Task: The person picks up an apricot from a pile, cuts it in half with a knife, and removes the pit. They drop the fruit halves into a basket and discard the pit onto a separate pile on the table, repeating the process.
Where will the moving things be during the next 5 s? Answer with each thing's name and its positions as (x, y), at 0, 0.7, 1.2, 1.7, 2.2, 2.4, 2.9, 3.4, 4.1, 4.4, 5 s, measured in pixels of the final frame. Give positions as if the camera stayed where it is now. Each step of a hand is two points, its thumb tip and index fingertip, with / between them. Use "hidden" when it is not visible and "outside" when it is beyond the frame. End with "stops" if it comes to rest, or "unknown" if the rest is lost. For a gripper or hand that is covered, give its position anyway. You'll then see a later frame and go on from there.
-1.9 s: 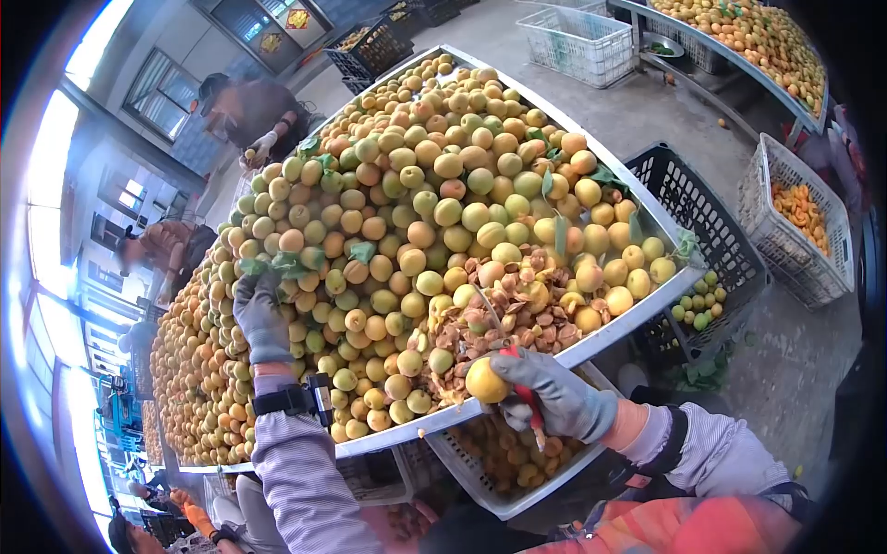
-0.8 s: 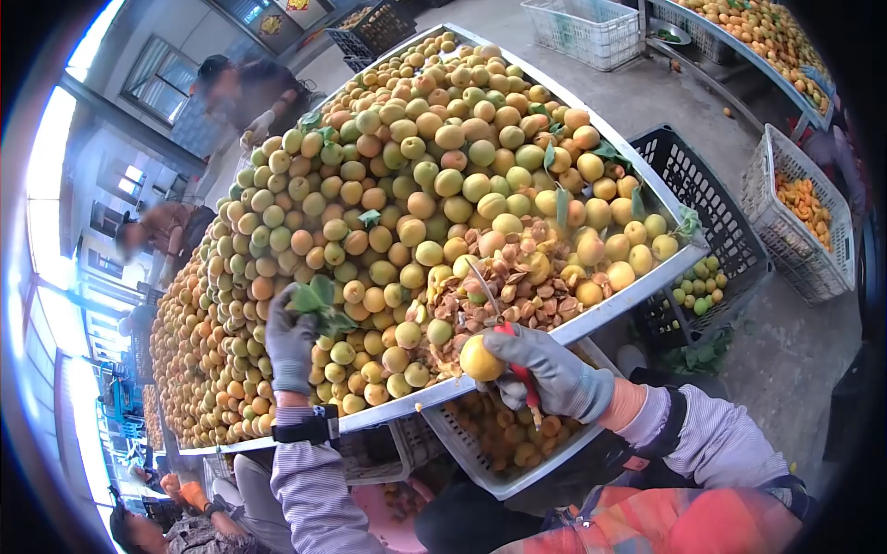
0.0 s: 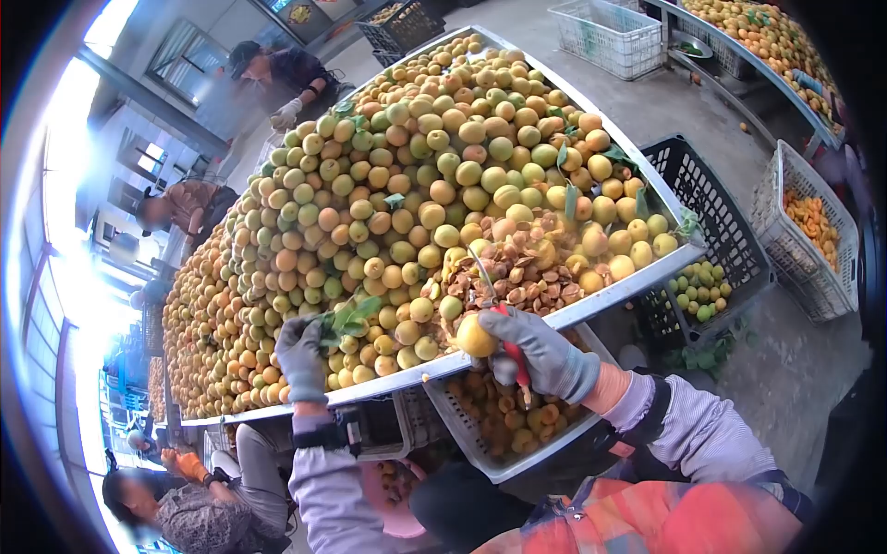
red-handled knife: (500, 312) (480, 366) (463, 370) (461, 343) (513, 295) (526, 309) (499, 322) (475, 342) (488, 349) (474, 343) (475, 350)
yellow apricot: (477, 334) (459, 367) (445, 373) (443, 367) (460, 331) (448, 337) (452, 342) (463, 350) (474, 354) (465, 353) (431, 339)
bunch of green leaves: (348, 320) (395, 485) hidden hidden hidden hidden hidden hidden hidden hidden hidden
left hand: (317, 323)/(315, 319) (378, 484)/(376, 478) (404, 482)/(393, 466) (457, 401)/(419, 349) (468, 349)/(451, 305) (428, 346)/(442, 313) (421, 341)/(458, 316) (435, 344)/(477, 327) (453, 352)/(463, 333) (448, 356)/(447, 330) (403, 341)/(437, 312)
right hand: (487, 317)/(477, 339) (470, 345)/(454, 359) (453, 352)/(440, 368) (449, 347)/(452, 370) (496, 298)/(496, 317) (512, 277)/(497, 304) (488, 320)/(486, 355) (478, 344)/(491, 390) (479, 364)/(489, 365) (482, 343)/(486, 380) (488, 336)/(487, 395)

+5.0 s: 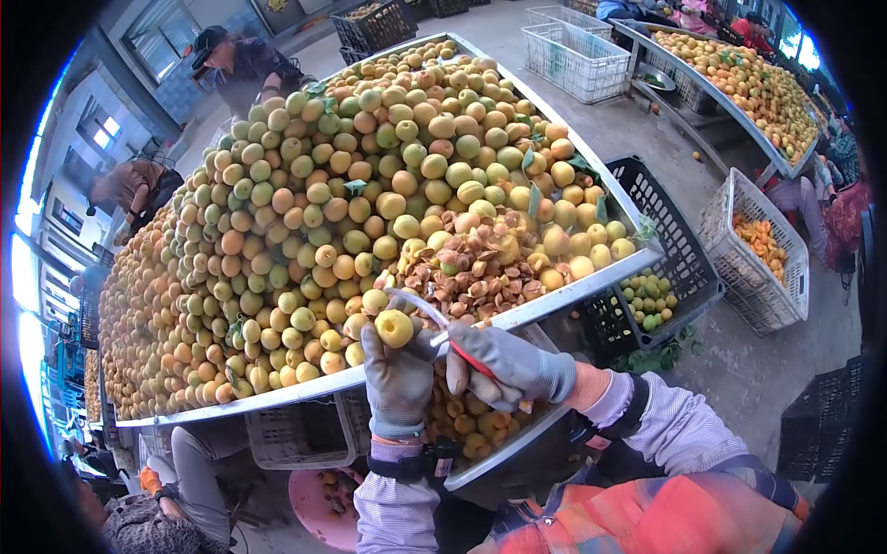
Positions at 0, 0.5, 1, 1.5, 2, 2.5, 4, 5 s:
red-handled knife: (449, 335) (439, 345) (447, 344) (445, 341) (444, 341) (443, 348) (442, 350) (420, 343)
yellow apricot: (394, 328) (404, 327) (407, 328) (407, 324) (412, 325) (420, 327) (420, 331) (406, 333)
left hand: (363, 330)/(400, 299) (373, 329)/(410, 301) (379, 332)/(410, 303) (394, 332)/(402, 299) (407, 332)/(416, 303) (405, 333)/(420, 305) (406, 333)/(430, 317) (404, 327)/(414, 324)
right hand: (464, 319)/(461, 385) (439, 354)/(453, 383) (444, 362)/(457, 364) (442, 350)/(447, 370) (440, 349)/(448, 371) (439, 354)/(441, 378) (437, 357)/(439, 380) (422, 350)/(430, 393)

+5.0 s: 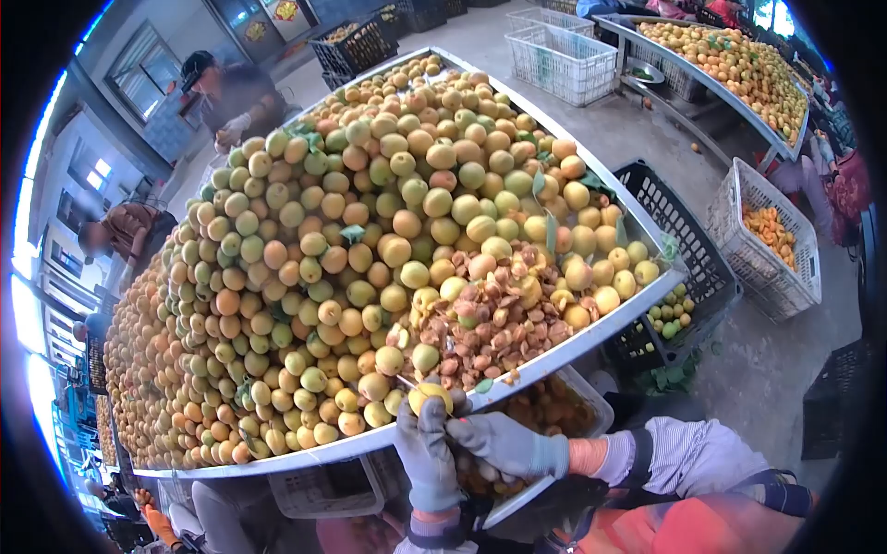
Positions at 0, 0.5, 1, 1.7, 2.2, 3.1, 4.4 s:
red-handled knife: (446, 413) (452, 416) (477, 416) (477, 432) (476, 431) (504, 365) (498, 360)
yellow apricot: (430, 402) (438, 400) (452, 398) (449, 405) (449, 401) (493, 418) (494, 411)
left hand: (428, 399)/(437, 388) (425, 407)/(445, 381) (433, 403)/(464, 383) (440, 413)/(456, 387) (428, 414)/(456, 378) (522, 428)/(482, 390) (513, 428)/(477, 388)
right hand: (451, 424)/(462, 460) (470, 422)/(474, 472) (474, 431)/(473, 438) (489, 426)/(498, 480) (489, 425)/(496, 476) (484, 375)/(478, 391) (484, 408)/(473, 361)

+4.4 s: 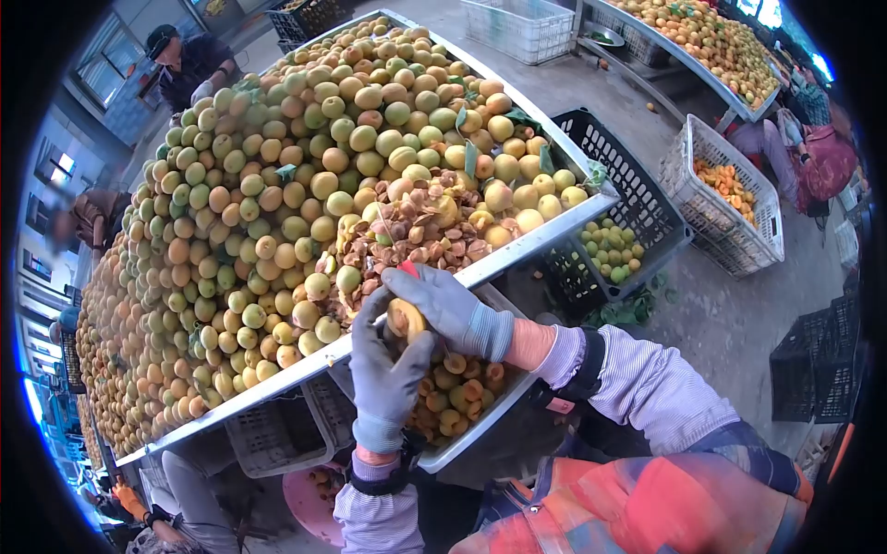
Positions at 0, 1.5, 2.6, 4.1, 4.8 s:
red-handled knife: (406, 267) (442, 227) (455, 212) (497, 165) (417, 240)
yellow apricot: (405, 320) (454, 349) (460, 338) hidden hidden
left hand: (423, 335)/(388, 297) (455, 358)/(459, 329) (467, 344)/(454, 318) (352, 274)/(323, 249) (281, 289)/(271, 271)
right hand: (394, 316)/(382, 269) (411, 257)/(422, 293) (429, 217)/(441, 260) (472, 157)/(472, 193) (406, 253)/(420, 270)

